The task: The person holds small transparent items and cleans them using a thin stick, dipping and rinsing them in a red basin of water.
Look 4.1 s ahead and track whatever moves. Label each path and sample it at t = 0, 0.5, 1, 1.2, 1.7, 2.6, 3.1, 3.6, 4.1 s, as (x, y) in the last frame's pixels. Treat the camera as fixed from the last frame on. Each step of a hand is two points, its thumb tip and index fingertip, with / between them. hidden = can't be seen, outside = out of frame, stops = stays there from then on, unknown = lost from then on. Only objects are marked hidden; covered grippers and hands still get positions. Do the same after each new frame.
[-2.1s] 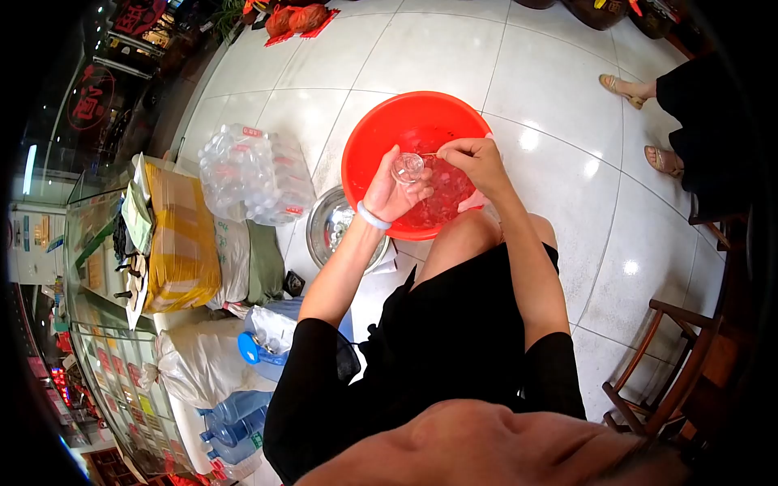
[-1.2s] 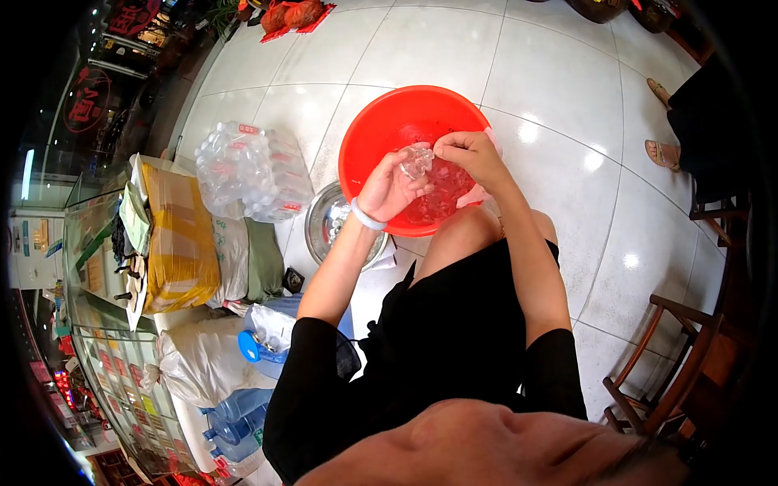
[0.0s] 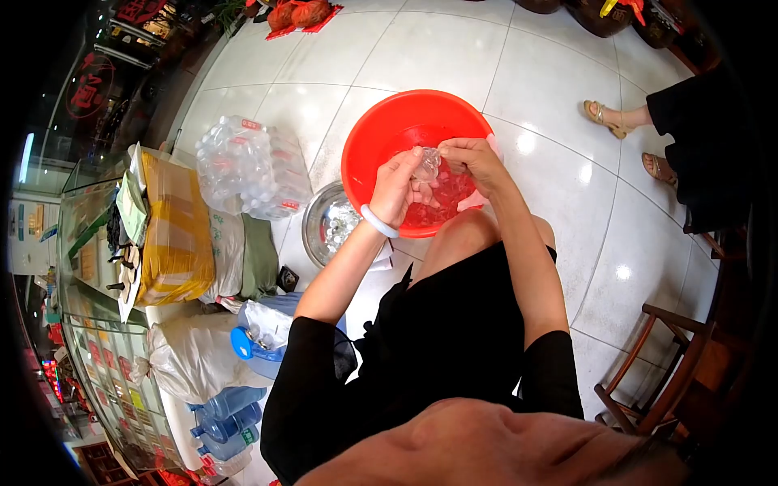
small clear stemmed glass: (425, 164) (419, 164) (415, 160) (417, 165) (415, 167) (413, 166) (416, 165) (410, 174) (414, 166)
thin wooden stick: (439, 152) (437, 155) (437, 153) (434, 155) (431, 157) (430, 160) stops
left hand: (406, 145)/(430, 167) (401, 144)/(428, 162) (401, 151)/(419, 152) (401, 146)/(428, 164) (400, 149)/(425, 167) (421, 181)/(412, 152) (398, 158)/(418, 156) (399, 157)/(425, 183) (397, 162)/(417, 159)
right hand: (443, 150)/(438, 152) (443, 154)/(438, 155) (442, 151)/(436, 151) (441, 152)/(435, 152) (438, 154)/(434, 155) (438, 160)/(434, 157) (441, 159)/(435, 158) (436, 167)/(432, 167) (438, 162)/(437, 164)

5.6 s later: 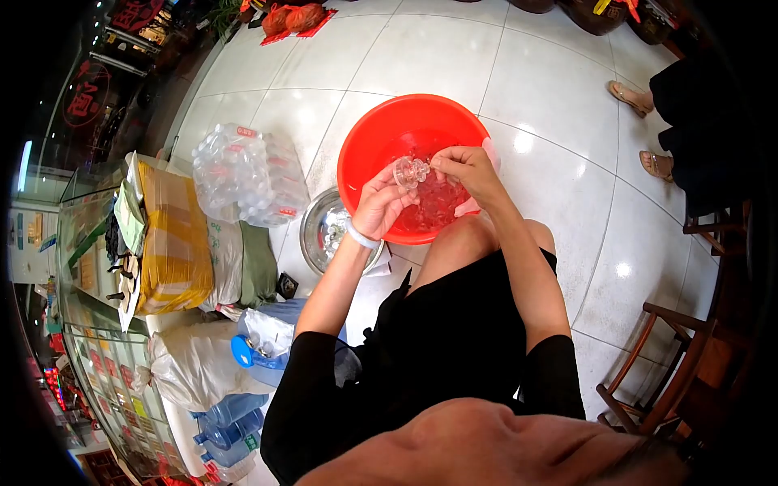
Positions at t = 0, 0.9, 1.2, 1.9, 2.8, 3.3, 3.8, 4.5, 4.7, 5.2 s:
small clear stemmed glass: (411, 171) (405, 184) (407, 177) (405, 173) (410, 180) (400, 174) (398, 175) (395, 176) (400, 176) (401, 180)
thin wooden stick: (429, 168) (424, 181) (425, 172) (422, 161) (423, 162) (436, 146) (415, 168) (412, 157) (412, 161) (422, 170)
left hand: (402, 186)/(409, 162) (392, 174)/(411, 181) (391, 169)/(410, 170) (390, 177)/(403, 162) (398, 183)/(411, 170) (386, 174)/(411, 168) (383, 176)/(416, 175) (381, 178)/(413, 178) (380, 177)/(416, 179) (379, 168)/(411, 181)
right hand: (436, 162)/(432, 167) (433, 179)/(428, 180) (434, 170)/(429, 174) (434, 156)/(428, 160) (430, 158)/(427, 166) (455, 138)/(448, 141) (427, 168)/(425, 169) (434, 162)/(427, 159) (434, 165)/(425, 161) (438, 166)/(431, 165)

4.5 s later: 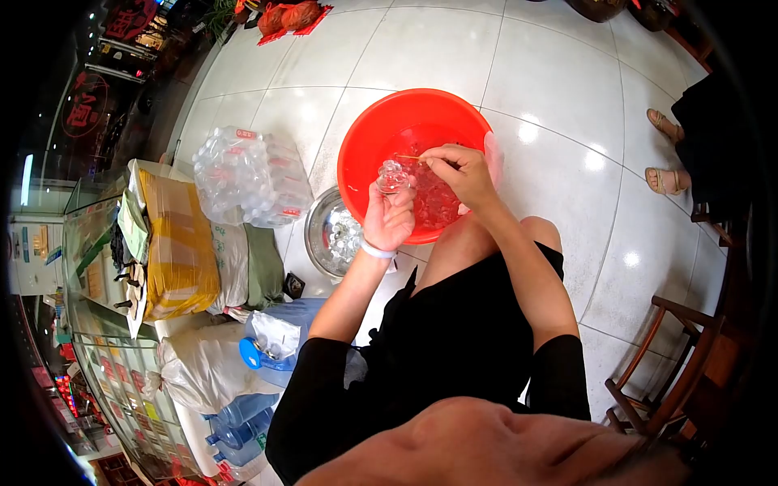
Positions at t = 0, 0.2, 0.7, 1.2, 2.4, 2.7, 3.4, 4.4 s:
thin wooden stick: (410, 157) (409, 162) (420, 170) (418, 172) (419, 182) (422, 176) (421, 179) (423, 172)
left hand: (379, 179)/(412, 178) (378, 179)/(415, 179) (376, 169)/(410, 182) (372, 168)/(400, 187) (377, 171)/(394, 188) (384, 181)/(400, 178) (389, 194)/(394, 168) (398, 192)/(390, 164)
right hand: (433, 161)/(425, 159) (432, 164)/(424, 160) (437, 165)/(430, 165) (436, 167)/(429, 167) (437, 177)/(431, 179) (439, 176)/(433, 174) (439, 177)/(433, 177) (440, 173)/(435, 171)

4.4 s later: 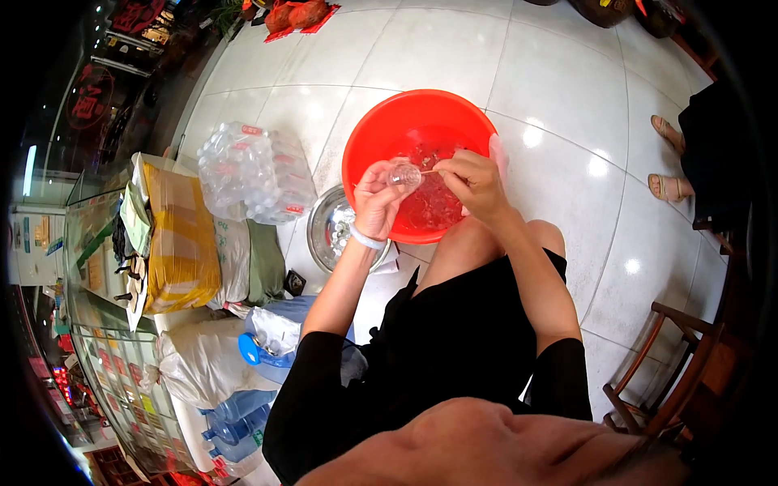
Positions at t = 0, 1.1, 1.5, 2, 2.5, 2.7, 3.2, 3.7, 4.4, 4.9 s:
small clear stemmed glass: (405, 177) (395, 181) (402, 184) (399, 180) (400, 181) (397, 181) (391, 186) stops
thin wooden stick: (429, 171) (422, 176) stops
right hand: (446, 173)/(441, 170) (441, 177)/(435, 173) (442, 177)/(436, 176) (443, 171)/(435, 172) (439, 174)/(431, 174) (437, 175)/(429, 176) (434, 185)/(427, 183) (433, 181)/(427, 181) stops

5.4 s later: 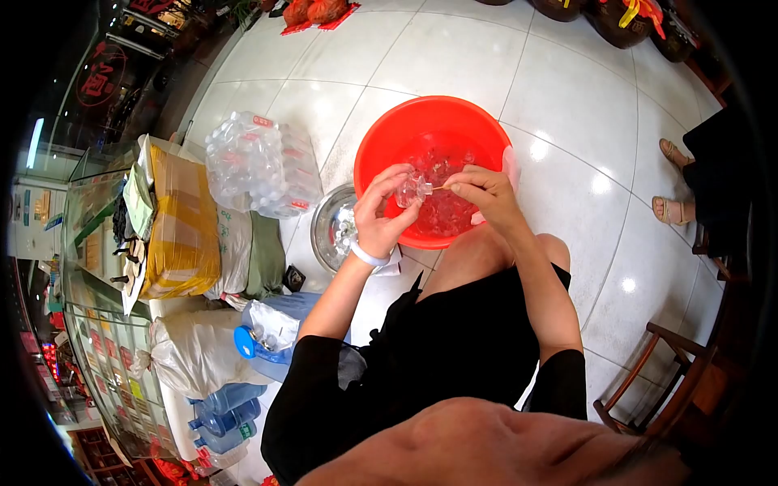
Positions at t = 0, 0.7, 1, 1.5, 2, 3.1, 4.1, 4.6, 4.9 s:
left hand: (416, 202)/(404, 177) (417, 209)/(410, 180) (411, 207)/(404, 173) (409, 210)/(403, 179) (412, 212)/(404, 177) (415, 205)/(404, 171) (415, 205)/(402, 172) (406, 198)/(409, 172) (397, 188)/(422, 179)

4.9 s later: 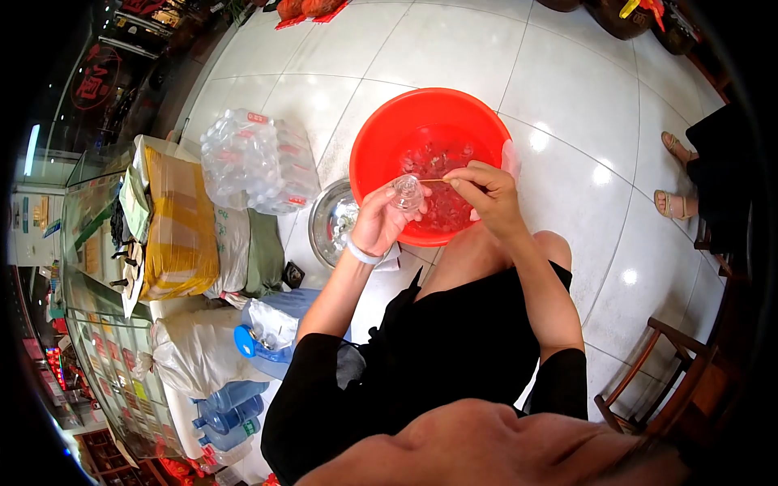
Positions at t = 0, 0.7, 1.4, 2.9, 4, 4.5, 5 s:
small clear stemmed glass: (406, 193) (406, 193) (413, 191) (415, 156) stops
thin wooden stick: (433, 180) (434, 191) (435, 188) (476, 131) (470, 129) stops
left hand: (391, 187)/(417, 178) (405, 200)/(407, 174) (421, 208)/(410, 170) (421, 175)/(417, 169) (433, 181)/(431, 167) stops
right hand: (455, 184)/(451, 181) (454, 192)/(448, 189) (448, 188)/(443, 186) (495, 143)/(486, 140) (491, 140)/(482, 137) stops

